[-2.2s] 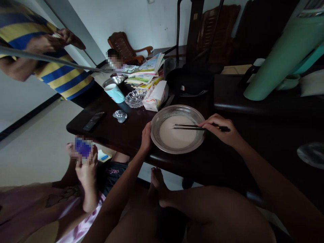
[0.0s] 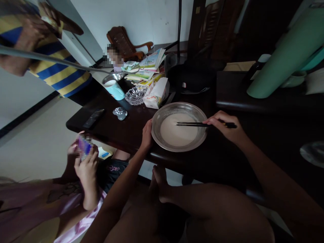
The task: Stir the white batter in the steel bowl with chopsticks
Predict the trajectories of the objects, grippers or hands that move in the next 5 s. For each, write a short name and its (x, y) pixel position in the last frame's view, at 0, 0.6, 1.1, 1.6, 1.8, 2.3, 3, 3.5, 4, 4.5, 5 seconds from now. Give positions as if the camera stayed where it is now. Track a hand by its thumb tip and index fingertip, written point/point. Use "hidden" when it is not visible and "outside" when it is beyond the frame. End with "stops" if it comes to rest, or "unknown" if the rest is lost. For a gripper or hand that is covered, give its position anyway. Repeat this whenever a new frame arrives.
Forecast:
pair of black chopsticks: (206, 124) (201, 129) (212, 125) (204, 131) (211, 124) (202, 131) (202, 131) (211, 123) (216, 127) (201, 128) (205, 121)
right hand: (208, 121)/(206, 127) (207, 124)/(203, 128) (213, 117)/(210, 127) (208, 122)/(206, 129) (212, 118)/(209, 127) (208, 123)/(205, 128) (208, 123)/(205, 128) (214, 117)/(211, 126) (218, 114)/(215, 127) (206, 122)/(205, 130) (207, 121)/(215, 117)

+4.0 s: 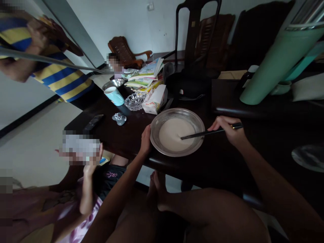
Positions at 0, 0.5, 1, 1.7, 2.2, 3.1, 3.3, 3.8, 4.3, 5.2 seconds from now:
pair of black chopsticks: (211, 132) (197, 133) (201, 126) (197, 131) (209, 126) (199, 129) (203, 132) (201, 128) (205, 132) (206, 128)
right hand: (212, 120)/(211, 132) (202, 127)/(202, 135) (203, 127)/(211, 122) (206, 123)/(203, 129) (213, 119)/(207, 127) (208, 123)/(202, 130) (210, 121)/(204, 130) (209, 122)/(203, 129) (211, 121)/(206, 130) (212, 120)/(206, 128)

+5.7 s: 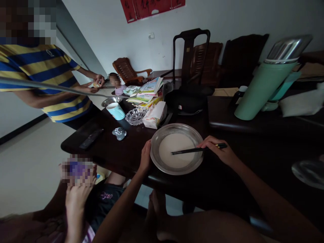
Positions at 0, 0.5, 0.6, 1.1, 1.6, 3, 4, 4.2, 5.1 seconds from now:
pair of black chopsticks: (199, 149) (205, 144) (204, 147) (201, 146) (205, 147) (205, 149) (204, 149) (204, 145) (198, 151)

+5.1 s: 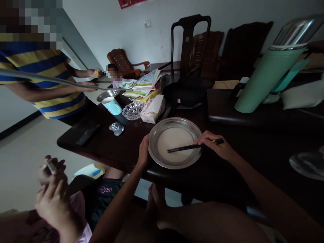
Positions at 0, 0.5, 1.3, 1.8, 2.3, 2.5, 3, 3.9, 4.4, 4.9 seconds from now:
pair of black chopsticks: (196, 146) (201, 140) (204, 141) (195, 146) (204, 140) (196, 144) (206, 139) (196, 144) (204, 140) (197, 145)

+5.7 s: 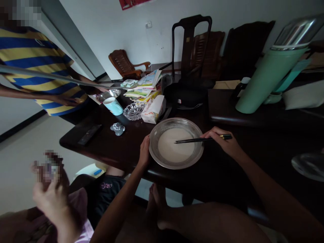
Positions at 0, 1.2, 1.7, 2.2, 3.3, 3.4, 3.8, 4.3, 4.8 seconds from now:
pair of black chopsticks: (203, 139) (205, 146) (195, 147) (200, 142) (198, 147) (200, 141) (198, 143) (196, 145) (198, 141)
right hand: (206, 135)/(203, 141) (209, 136)/(204, 144) (205, 141)/(200, 145) (207, 137)/(203, 142) (207, 137)/(203, 144) (208, 135)/(203, 141) (205, 137)/(201, 142) (203, 142)/(199, 146) (206, 138)/(202, 143)

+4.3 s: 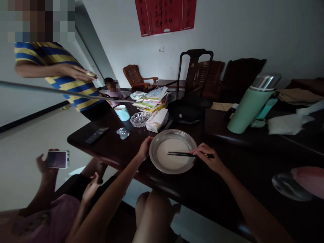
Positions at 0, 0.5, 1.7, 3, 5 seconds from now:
left hand: (151, 136)/(156, 140) (159, 131)/(162, 133) stops

